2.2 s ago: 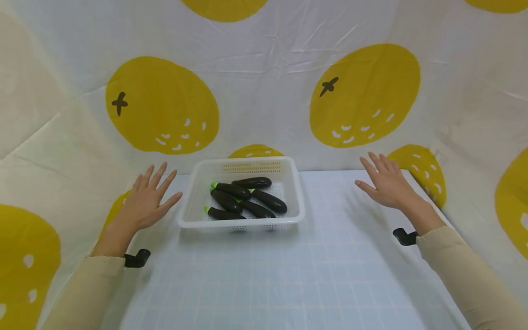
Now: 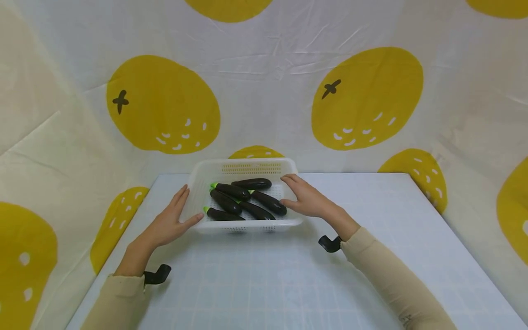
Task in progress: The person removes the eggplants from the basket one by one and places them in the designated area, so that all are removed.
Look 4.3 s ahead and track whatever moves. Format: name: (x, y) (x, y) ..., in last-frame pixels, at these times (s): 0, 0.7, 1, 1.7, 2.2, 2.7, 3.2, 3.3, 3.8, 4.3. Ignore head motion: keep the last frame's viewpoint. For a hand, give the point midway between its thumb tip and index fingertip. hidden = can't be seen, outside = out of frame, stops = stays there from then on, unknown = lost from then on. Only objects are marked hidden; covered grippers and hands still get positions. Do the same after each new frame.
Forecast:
dark purple eggplant: (269, 202) (269, 202) (264, 200) (264, 197) (264, 196) (261, 194) (266, 196) (267, 195) (276, 186) (294, 184)
right hand: (279, 190) (267, 197) (264, 202) (271, 205) (271, 206) (269, 204) (269, 201) (269, 200) (277, 191) (296, 187)

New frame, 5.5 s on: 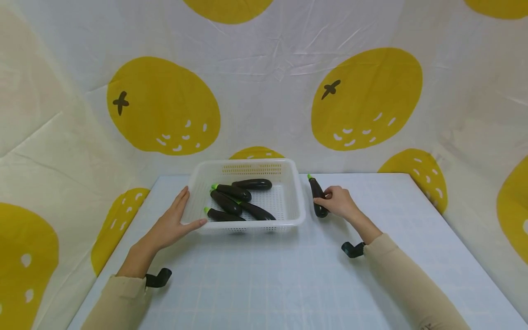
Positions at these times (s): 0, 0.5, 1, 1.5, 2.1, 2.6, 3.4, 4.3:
right hand: (320, 198) (319, 203) (318, 204) (322, 202) (328, 197) (322, 194) (302, 193) (278, 198)

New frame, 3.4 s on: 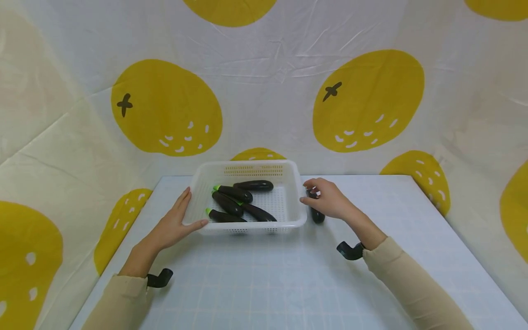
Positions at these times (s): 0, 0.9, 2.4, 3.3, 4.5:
dark purple eggplant: (258, 213) (258, 213) (258, 213) (256, 212) (263, 203)
right hand: (303, 194) (279, 198) (260, 209) (261, 218) (266, 210)

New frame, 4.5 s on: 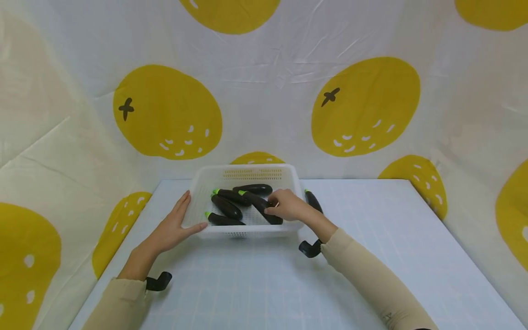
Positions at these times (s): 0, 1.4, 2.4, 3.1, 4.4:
dark purple eggplant: (262, 205) (286, 192) (315, 193) (327, 199) (327, 205)
right hand: (265, 213) (291, 198) (320, 199) (333, 201) (335, 203)

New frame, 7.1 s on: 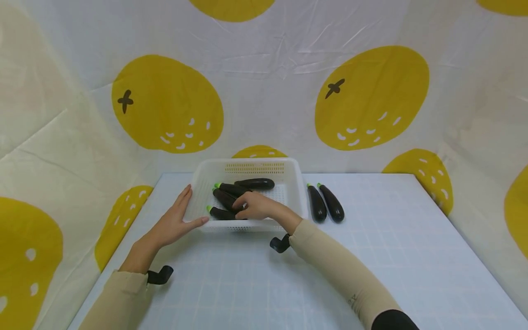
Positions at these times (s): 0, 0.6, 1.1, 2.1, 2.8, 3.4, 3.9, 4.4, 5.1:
dark purple eggplant: (225, 214) (226, 214) (227, 214) (240, 199) (255, 195) (273, 187) (287, 183) (302, 186) (330, 188)
right hand: (233, 215) (234, 220) (237, 222) (245, 202) (261, 199) (280, 192) (295, 189) (310, 192) (339, 194)

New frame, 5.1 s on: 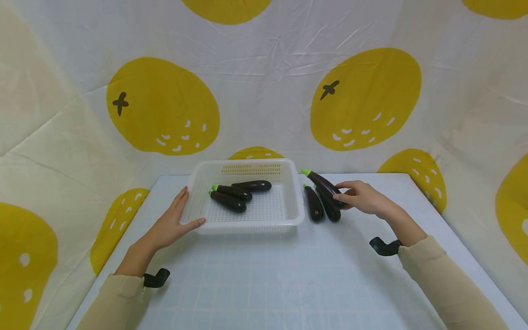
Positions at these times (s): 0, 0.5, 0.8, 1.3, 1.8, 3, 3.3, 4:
dark purple eggplant: (326, 188) (342, 194) (346, 198) stops
right hand: (335, 194) (350, 200) (354, 204) (354, 207) (355, 209) (353, 199) (331, 193) (284, 197)

